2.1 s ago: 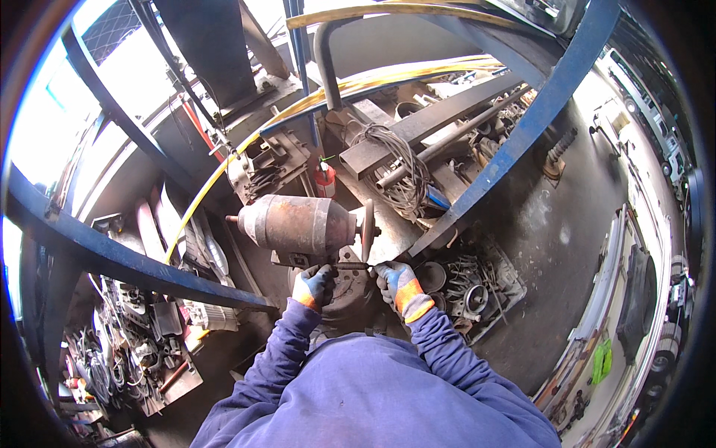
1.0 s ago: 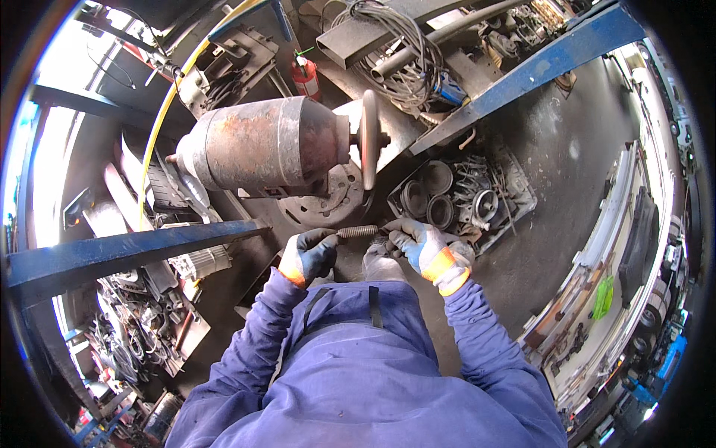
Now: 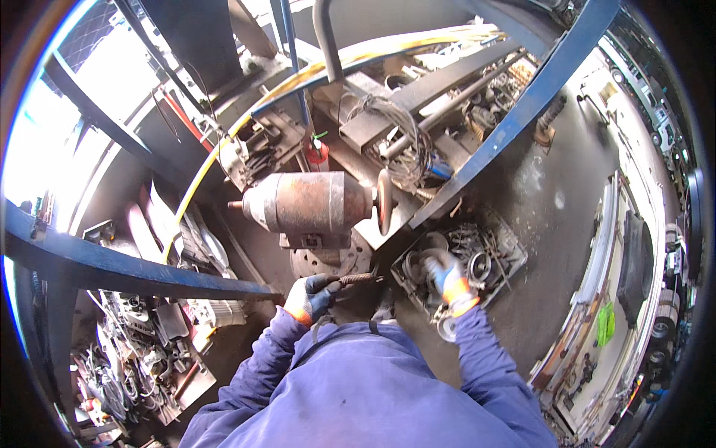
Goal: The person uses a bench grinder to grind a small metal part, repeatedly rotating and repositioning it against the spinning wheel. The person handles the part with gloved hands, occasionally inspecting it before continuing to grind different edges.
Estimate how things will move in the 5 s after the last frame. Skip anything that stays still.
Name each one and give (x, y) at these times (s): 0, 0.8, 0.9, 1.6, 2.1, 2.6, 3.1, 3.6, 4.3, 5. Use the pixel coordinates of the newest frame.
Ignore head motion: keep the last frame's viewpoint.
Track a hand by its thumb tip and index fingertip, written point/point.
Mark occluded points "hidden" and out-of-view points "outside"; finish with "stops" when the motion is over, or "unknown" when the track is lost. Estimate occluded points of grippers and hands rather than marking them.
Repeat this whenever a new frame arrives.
metal coil spring with hooked ends: (356, 278) (371, 249) (371, 243) (366, 240) (367, 240) (364, 240) (367, 249) (370, 242) (376, 252) (385, 241)
left hand: (339, 287)/(342, 286) (364, 256)/(367, 258) (365, 248)/(368, 248) (359, 249)/(361, 243) (360, 250)/(363, 241) (361, 245)/(367, 240) (357, 253)/(364, 255) (355, 254)/(366, 252) (368, 258)/(373, 255) (373, 247)/(382, 248)
right hand: (428, 260)/(427, 254) (392, 248)/(393, 247) (390, 240)/(390, 237) (385, 241)/(383, 235) (386, 240)/(385, 234) (383, 239)/(380, 233) (388, 248)/(386, 245) (388, 234)/(385, 230) (401, 253)/(402, 251) (394, 241)/(391, 247)

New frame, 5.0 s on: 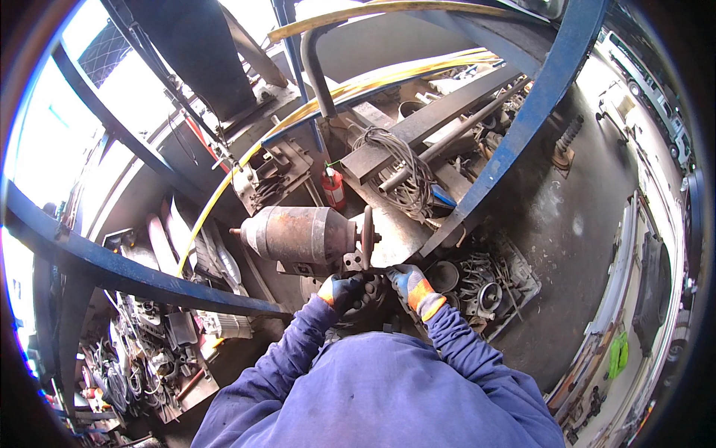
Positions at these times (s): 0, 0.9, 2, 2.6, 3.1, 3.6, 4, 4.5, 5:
metal coil spring with hooked ends: (376, 271) (373, 277) (374, 280) (379, 271) (371, 272) (379, 272) (385, 278) (380, 302) (373, 273)
left hand: (361, 277)/(371, 278) (360, 279)/(363, 286) (356, 285)/(362, 287) (379, 282)/(384, 281) (373, 289)/(373, 279) (378, 281)/(382, 280) (388, 285)/(396, 281) (386, 311)/(396, 298) (370, 279)/(384, 283)
right hand: (386, 271)/(384, 277) (382, 289)/(383, 286) (385, 286)/(389, 277) (384, 272)/(386, 267) (372, 273)/(376, 266) (381, 274)/(383, 268) (401, 286)/(401, 276) (399, 303)/(403, 295) (382, 279)/(385, 273)

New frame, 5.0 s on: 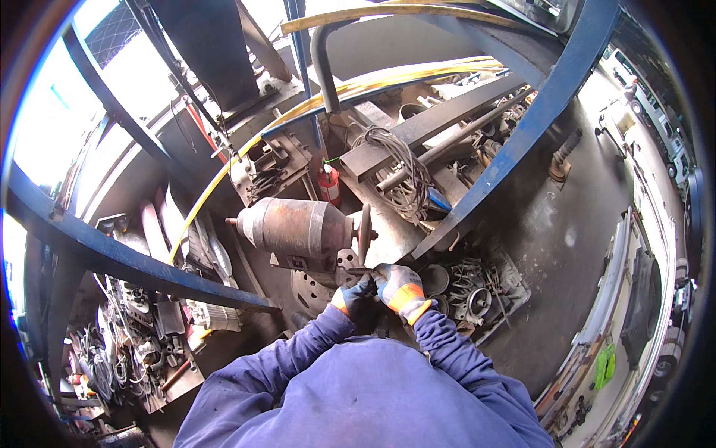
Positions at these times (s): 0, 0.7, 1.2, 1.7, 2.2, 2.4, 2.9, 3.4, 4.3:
metal coil spring with hooked ends: (367, 271) (363, 269) (360, 268) (364, 267) (375, 270) (379, 272) (358, 267) (361, 267) (374, 292)
left hand: (364, 276)/(377, 281) (364, 281)/(372, 278) (368, 280)/(375, 278) (379, 287)/(380, 278) (386, 281)/(392, 281) (384, 277)/(394, 280) (368, 282)/(374, 279) (377, 288)/(378, 281) (377, 299)/(389, 291)
right hand: (376, 277)/(379, 271) (368, 272)/(373, 268) (371, 270)/(377, 266) (377, 268)/(382, 265) (390, 272)/(395, 269) (391, 274)/(392, 270) (369, 269)/(374, 267) (374, 270)/(377, 264) (390, 297)/(390, 291)

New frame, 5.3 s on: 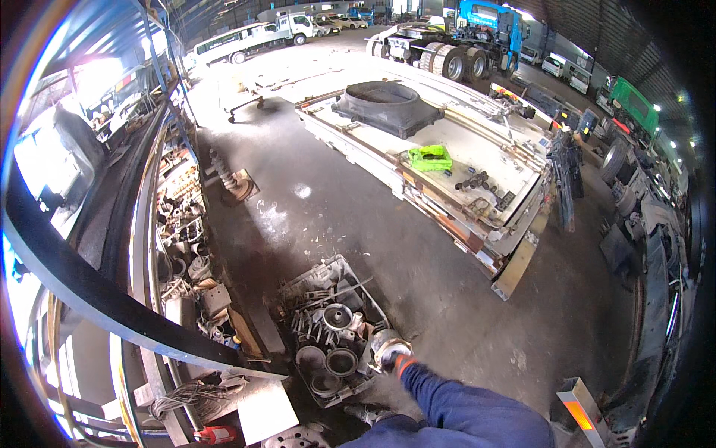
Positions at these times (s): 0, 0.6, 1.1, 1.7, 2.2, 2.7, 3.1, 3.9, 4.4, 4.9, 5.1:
metal coil spring with hooked ends: hidden hidden hidden hidden hidden hidden outside (311, 428) (308, 446) outside outside
left hand: (324, 420)/(327, 419) (306, 418)/(308, 419) outside outside outside outside outside outside/(308, 446) outside outside outside
right hand: (387, 342)/(385, 340) (416, 282)/(415, 280) (372, 388)/(373, 390) (338, 424)/(340, 423) (349, 442)/(351, 440) outside outside (315, 416)/(313, 412) (295, 441)/(298, 435) outside outside

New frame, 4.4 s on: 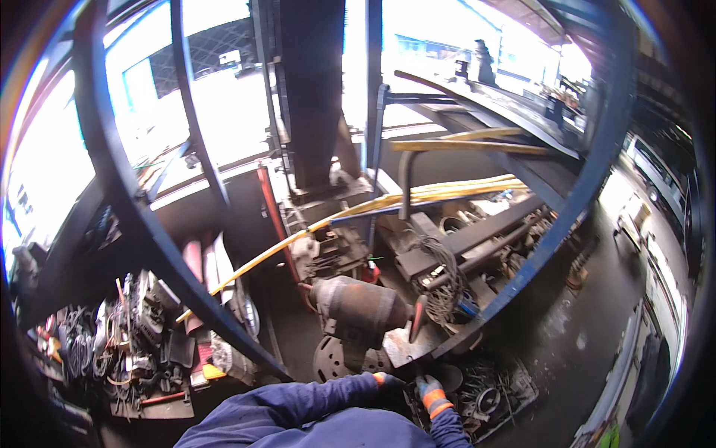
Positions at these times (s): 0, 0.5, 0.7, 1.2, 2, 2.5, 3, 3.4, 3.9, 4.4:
metal coil spring with hooked ends: (409, 389) (409, 381) (406, 371) (420, 364) (416, 350) (418, 350) (424, 352) stops
left hand: (400, 390)/(404, 390) (405, 393)/(409, 394) (409, 388)/(415, 387) (431, 393)/(432, 388) (421, 362)/(427, 360) (427, 363)/(428, 353) (421, 361)/(424, 352) (428, 361)/(431, 349) (425, 350)/(432, 356) (432, 352)/(437, 356)
right hand: (417, 378)/(418, 379) (415, 379)/(414, 388) (410, 376)/(415, 380) (420, 368)/(429, 365) (418, 355)/(426, 352) (419, 355)/(427, 352) (423, 352)/(433, 352) (420, 357)/(430, 347) (434, 360)/(434, 350) (437, 362)/(437, 350)

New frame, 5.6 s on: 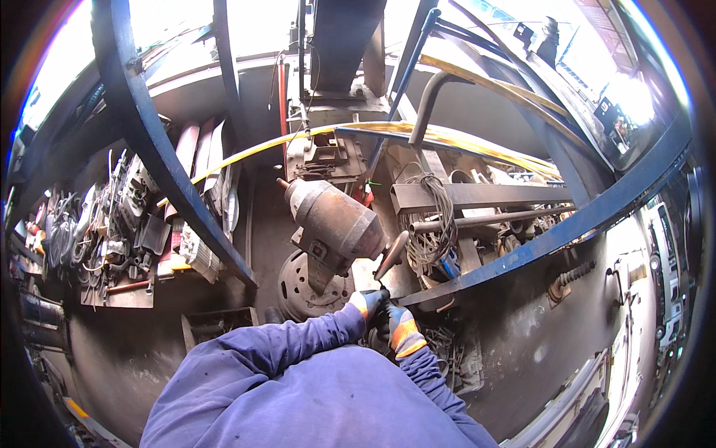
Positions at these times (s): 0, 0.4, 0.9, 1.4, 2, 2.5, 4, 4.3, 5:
metal coil spring with hooked ends: (385, 295) (386, 294) (393, 297) (390, 297) (383, 295) (391, 292) (396, 294) (389, 296) (376, 311)
left hand: (387, 295)/(389, 300) (392, 295)/(395, 301) (394, 305)/(398, 304) (394, 293)/(396, 301) (389, 297)/(391, 296) (398, 296)/(400, 295) (403, 303)/(403, 302) (395, 304)/(396, 302) (372, 316)/(381, 307)
right hand: (385, 301)/(376, 306) (386, 299)/(378, 302) (391, 304)/(384, 302) (384, 304)/(383, 304) (392, 315)/(397, 316) (398, 312)/(404, 309) (405, 315)/(406, 301) (391, 316)/(398, 302) (378, 321)/(380, 310)

